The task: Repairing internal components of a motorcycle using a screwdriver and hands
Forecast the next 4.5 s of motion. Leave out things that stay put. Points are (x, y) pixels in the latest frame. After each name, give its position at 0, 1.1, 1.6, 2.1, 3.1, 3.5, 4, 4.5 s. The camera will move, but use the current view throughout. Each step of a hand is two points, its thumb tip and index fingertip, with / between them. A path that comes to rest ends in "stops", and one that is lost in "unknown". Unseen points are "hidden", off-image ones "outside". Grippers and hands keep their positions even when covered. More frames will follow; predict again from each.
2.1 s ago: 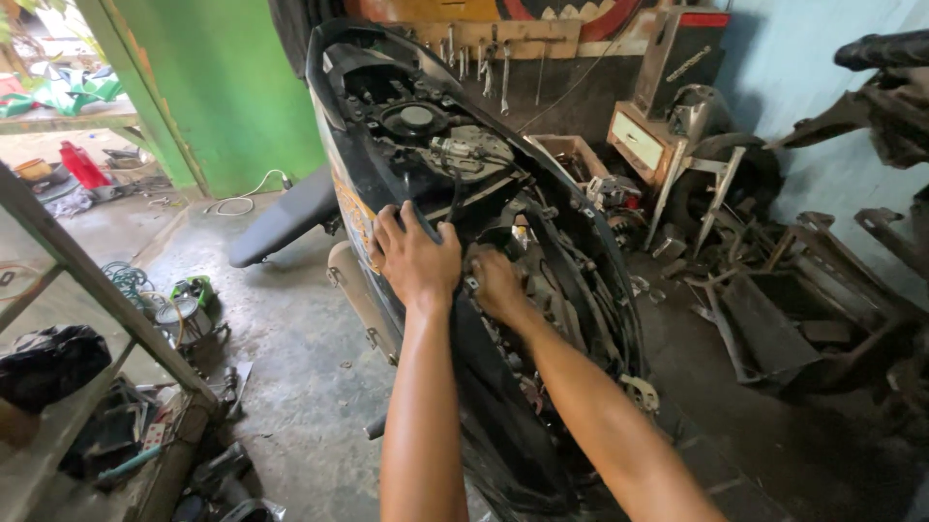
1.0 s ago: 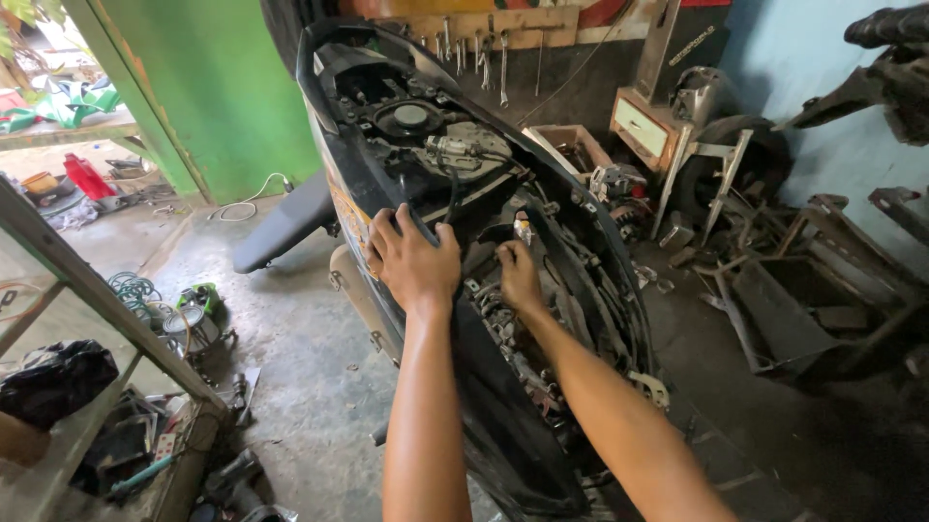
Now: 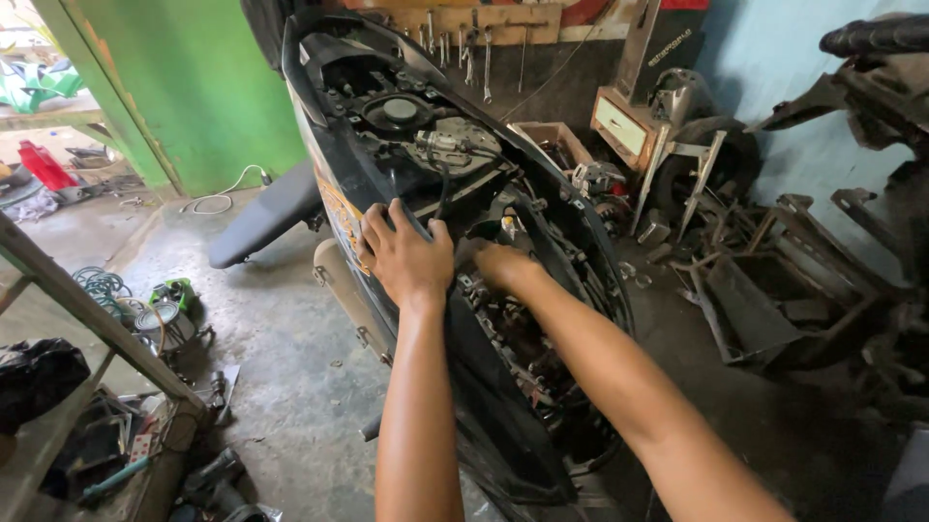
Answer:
left hand: (434, 227)/(397, 203) (430, 224)/(384, 174) (429, 221)/(380, 175) (423, 234)/(373, 184) (426, 234)/(375, 186) (424, 231)/(374, 181) stops
right hand: (481, 262)/(483, 266) (498, 305)/(501, 314) (489, 296)/(489, 289) (488, 316)/(495, 327) (477, 314)/(489, 298) (487, 308)/(493, 320) (479, 298)/(488, 316) (485, 298)/(491, 309)

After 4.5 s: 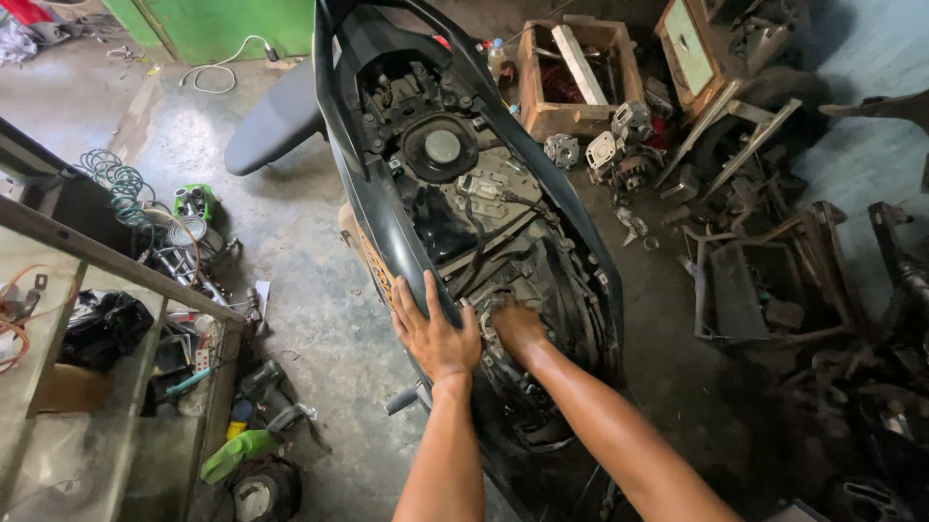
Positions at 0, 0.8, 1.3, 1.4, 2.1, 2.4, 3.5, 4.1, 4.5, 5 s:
right hand: (502, 319)/(505, 324) (497, 332)/(502, 333) (496, 325)/(501, 333) (497, 325)/(501, 334) (502, 323)/(504, 330) (497, 322)/(502, 329) (491, 324)/(495, 330) (489, 325)/(493, 330) (492, 324)/(494, 331) (522, 315)/(527, 311)

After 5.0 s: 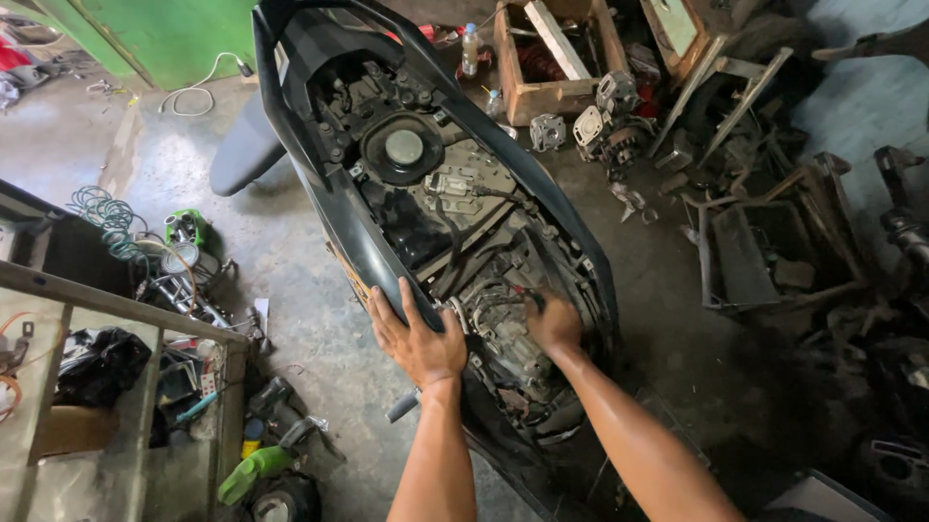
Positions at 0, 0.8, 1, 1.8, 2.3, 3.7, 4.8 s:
red-handled screwdriver: (527, 294) (577, 350) (589, 359) (593, 378) (585, 406) (552, 407) (618, 504)
left hand: (443, 316)/(403, 280) (447, 313)/(405, 278) (446, 311)/(403, 280) (438, 313)/(394, 283) (447, 322)/(400, 289) (441, 320)/(400, 288) (519, 358)/(515, 332)
right hand: (527, 308)/(533, 304) (572, 353)/(582, 352) (591, 379)/(591, 368) (590, 391)/(591, 380) (580, 418)/(584, 406) (550, 417)/(551, 414) (604, 511)/(615, 508)

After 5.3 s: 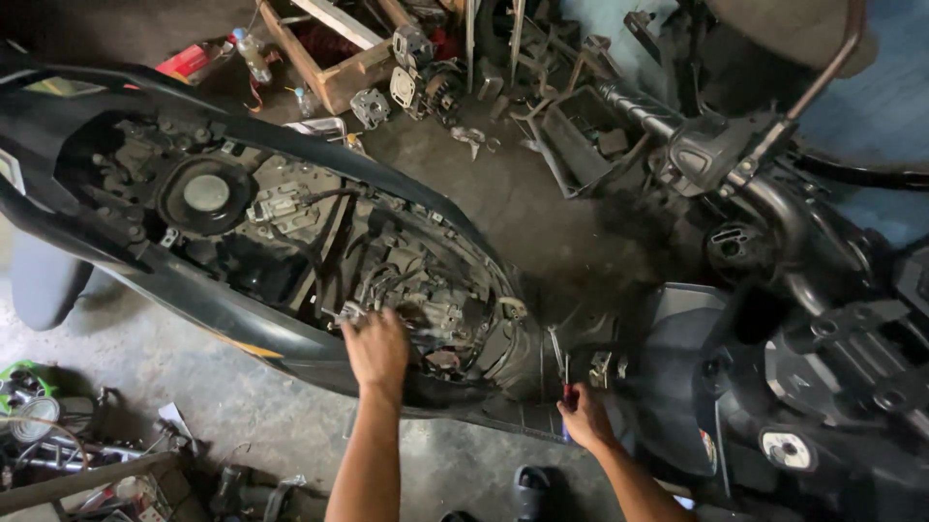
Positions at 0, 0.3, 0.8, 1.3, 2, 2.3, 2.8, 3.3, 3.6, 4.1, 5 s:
red-handled screwdriver: (568, 389) (556, 370) (558, 346) hidden hidden hidden hidden hidden hidden (554, 376) (554, 376)
left hand: (396, 330)/(389, 321) (449, 338)/(438, 322) (417, 293)/(410, 284) (407, 296)/(408, 290) (412, 298)/(406, 300) (420, 284)/(415, 287) (425, 315)/(412, 300) (463, 343)/(428, 309) (461, 348)/(450, 319) (465, 352)/(464, 320) (465, 356)/(464, 320)
right hand: (558, 402)/(567, 394) (548, 378)/(557, 374) (556, 355)/(562, 357) (468, 337)/(466, 326) (469, 344)/(468, 335) (467, 342)/(467, 333) (468, 348)/(469, 336) (469, 350)/(467, 336) (480, 343)/(479, 333) (551, 364)/(559, 338) (563, 392)/(560, 368)

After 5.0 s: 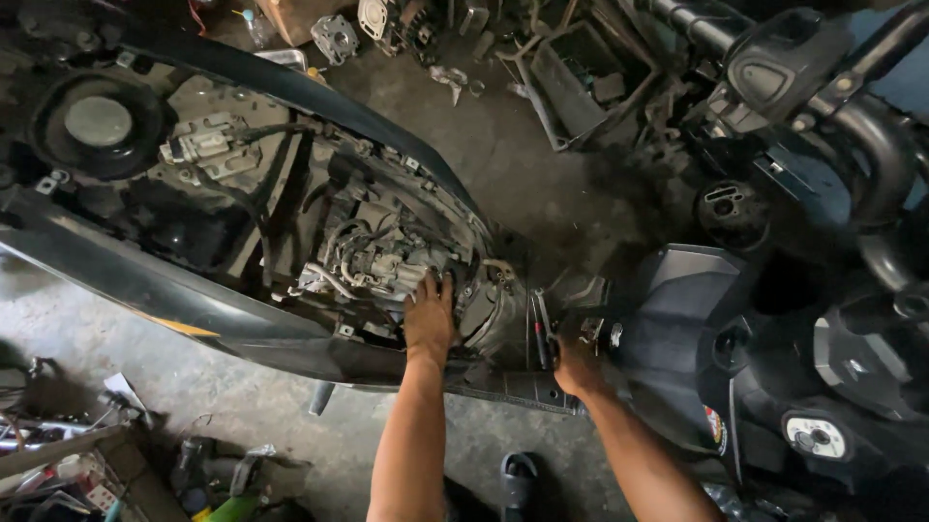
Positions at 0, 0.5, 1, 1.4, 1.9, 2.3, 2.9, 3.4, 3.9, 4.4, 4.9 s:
metal T-handle socket wrench: hidden hidden hidden (581, 342) (463, 255) (433, 240) (360, 205) hidden hidden hidden hidden
left hand: (446, 316)/(446, 276) (449, 308)/(443, 267) (454, 313)/(442, 271) (470, 313)/(444, 277) (465, 319)/(450, 306) (458, 312)/(445, 297) (387, 286)/(380, 265) (348, 230)/(350, 186) (366, 195)/(369, 201) (363, 207)/(370, 222) (368, 253)/(366, 258)
right hand: (554, 358)/(553, 332) (527, 362)/(528, 354) (535, 343)/(543, 339) (610, 359)/(586, 346) (467, 269)/(477, 268) (439, 244)/(448, 241) (397, 229)/(381, 194) (397, 228)/(408, 219) (380, 213)/(383, 208) (392, 203)/(384, 200) (372, 223)/(365, 216)

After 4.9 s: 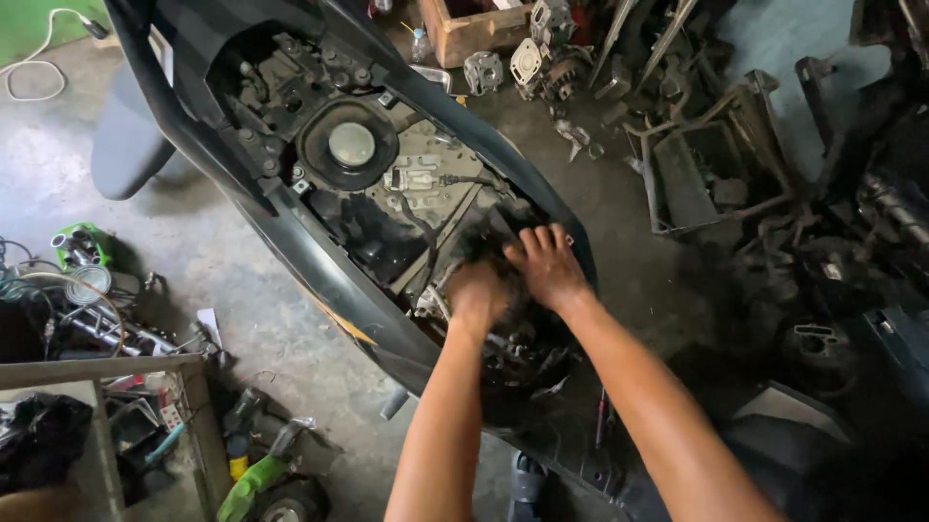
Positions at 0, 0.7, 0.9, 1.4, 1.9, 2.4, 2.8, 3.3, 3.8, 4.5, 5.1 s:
metal T-handle socket wrench: hidden (504, 273) (492, 268) (450, 283) (463, 285) (486, 236) (448, 294) (455, 290) (448, 301) (445, 302) (459, 289)
left hand: (494, 281)/(487, 283) (529, 285)/(526, 277) (506, 283)/(499, 292) (400, 266)/(375, 221) (405, 272)/(375, 223) (404, 277)/(371, 225) (398, 277)/(364, 224) stops
right hand: (513, 258)/(509, 249) (502, 260)/(517, 260) (502, 255)/(501, 241) (474, 277)/(477, 269) (475, 297)/(477, 284) (504, 263)/(493, 243) (481, 280)/(474, 278) (466, 282)/(463, 282) (477, 294)/(478, 291) (474, 292)/(470, 290) (493, 283)/(490, 285)

